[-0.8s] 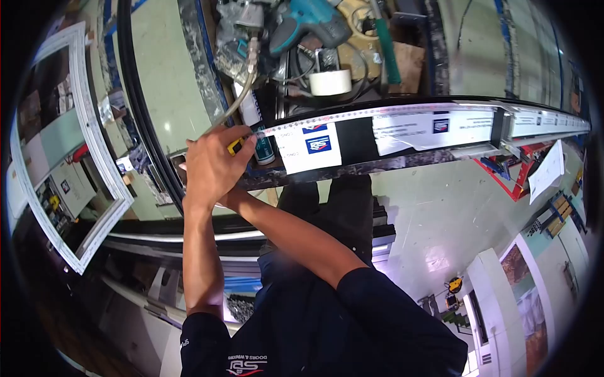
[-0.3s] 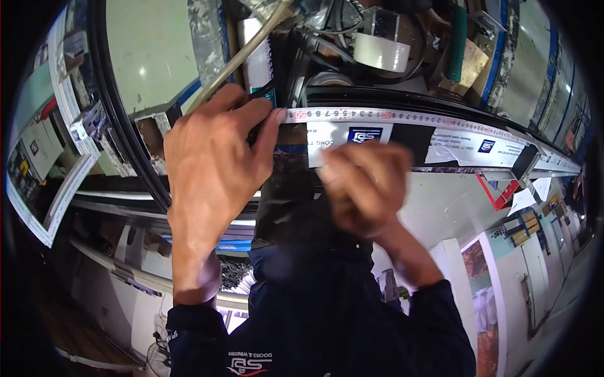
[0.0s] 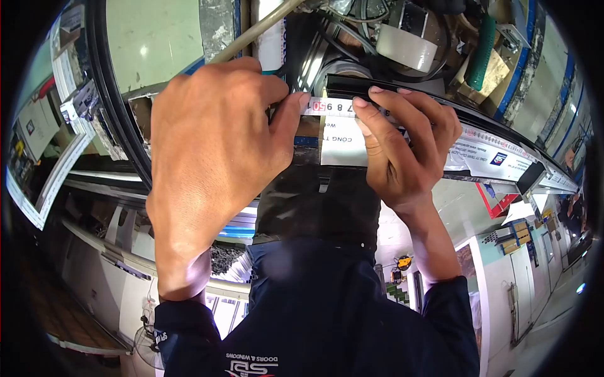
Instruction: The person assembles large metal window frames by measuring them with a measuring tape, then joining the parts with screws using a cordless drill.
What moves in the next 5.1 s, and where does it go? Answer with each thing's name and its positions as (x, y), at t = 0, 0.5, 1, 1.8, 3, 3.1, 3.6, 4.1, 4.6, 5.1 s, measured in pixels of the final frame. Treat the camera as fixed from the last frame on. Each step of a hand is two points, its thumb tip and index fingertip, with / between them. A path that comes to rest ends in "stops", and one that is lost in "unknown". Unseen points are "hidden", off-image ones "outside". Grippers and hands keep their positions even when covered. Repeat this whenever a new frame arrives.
tape measure: (316, 106) (316, 104) (316, 104) (316, 104) (306, 115) (299, 112) (301, 109) (308, 118) (297, 97) (315, 107)
green-handled mallet: (482, 49) (482, 49) (482, 49) (482, 49) (543, 53) hidden (536, 237) (533, 228) (529, 214) (541, 227)
left hand: (290, 97)/(274, 96) (287, 98)/(272, 91) (296, 97)/(282, 93) (297, 94)/(280, 90) (316, 113)/(279, 112) (310, 114)/(272, 110) (325, 109)/(301, 99) (334, 114)/(314, 103) (311, 100)/(277, 101) (293, 98)/(275, 103)
right hand: (365, 122)/(362, 104) (368, 122)/(364, 105) (368, 120)/(360, 104) (368, 117)/(360, 103) (546, 46)/(533, 48) unknown

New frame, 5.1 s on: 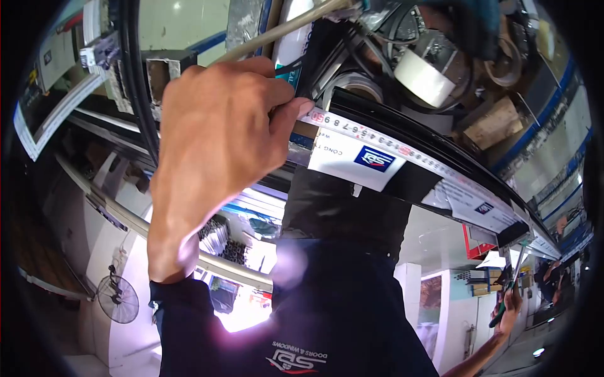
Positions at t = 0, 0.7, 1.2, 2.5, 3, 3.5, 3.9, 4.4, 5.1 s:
tape measure: (314, 116) (311, 113) (305, 112) (312, 113) (312, 113) (282, 158) (298, 155) (300, 161) (291, 161)
left hand: (296, 103)/(278, 103) (287, 103)/(283, 97) (316, 99)/(308, 95) (293, 100)/(286, 95) (295, 102)/(290, 98) (259, 145)/(255, 141) (278, 139)/(272, 136) (282, 151)/(274, 146) (303, 154)/(295, 148)

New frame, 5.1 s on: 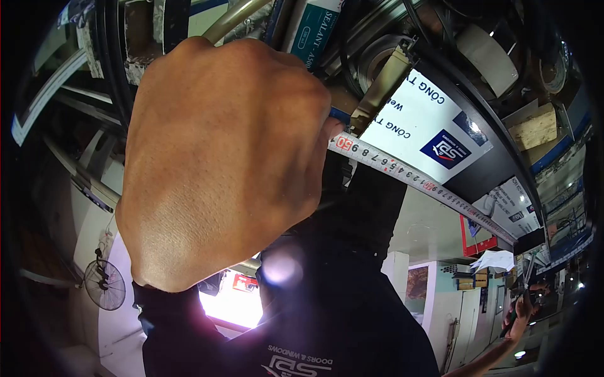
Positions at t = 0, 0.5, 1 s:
tape measure: (342, 143) (342, 167) (546, 251)
left hand: (364, 133)/(352, 121) (318, 147)/(296, 145) unknown
right hand: (524, 299)/(523, 295) (520, 301)/(527, 287) (510, 302)/(513, 290)

